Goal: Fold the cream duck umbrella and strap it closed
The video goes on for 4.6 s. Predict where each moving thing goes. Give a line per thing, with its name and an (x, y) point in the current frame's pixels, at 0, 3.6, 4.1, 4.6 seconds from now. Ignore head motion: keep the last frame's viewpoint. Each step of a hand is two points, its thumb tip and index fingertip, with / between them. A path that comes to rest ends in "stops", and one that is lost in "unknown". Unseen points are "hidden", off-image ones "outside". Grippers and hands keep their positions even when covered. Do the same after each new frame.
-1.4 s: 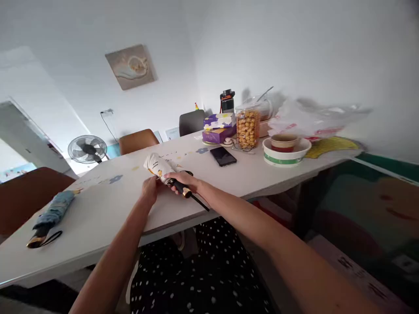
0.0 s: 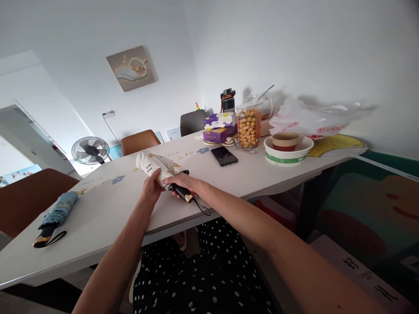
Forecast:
right hand: (161, 182)/(167, 185) (165, 183)/(170, 175) (163, 186)/(170, 175) (163, 181)/(169, 171)

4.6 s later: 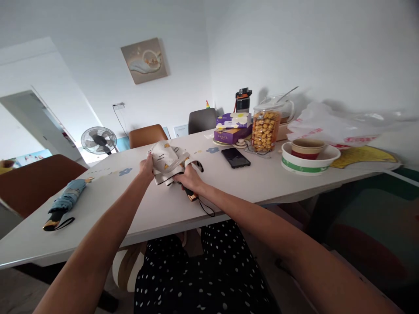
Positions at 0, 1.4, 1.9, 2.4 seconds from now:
cream duck umbrella: (172, 166) (169, 150) (168, 152) (174, 156)
left hand: (153, 154)/(154, 159) (167, 149)/(166, 145) (167, 148)/(171, 149) (173, 152)/(175, 155)
right hand: (173, 178)/(179, 169) (167, 160)/(169, 158) (167, 162)/(170, 158) (174, 130)/(177, 135)

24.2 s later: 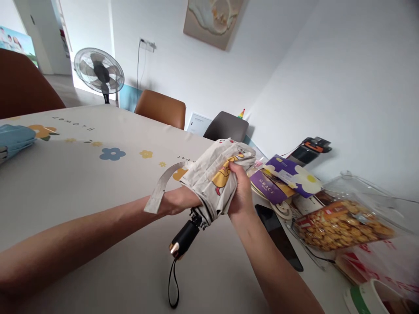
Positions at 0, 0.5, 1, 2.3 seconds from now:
cream duck umbrella: (213, 183) (217, 181) (224, 185) (241, 187)
right hand: (229, 161)/(224, 157) (239, 158)/(222, 156) (240, 158)/(230, 158) unknown

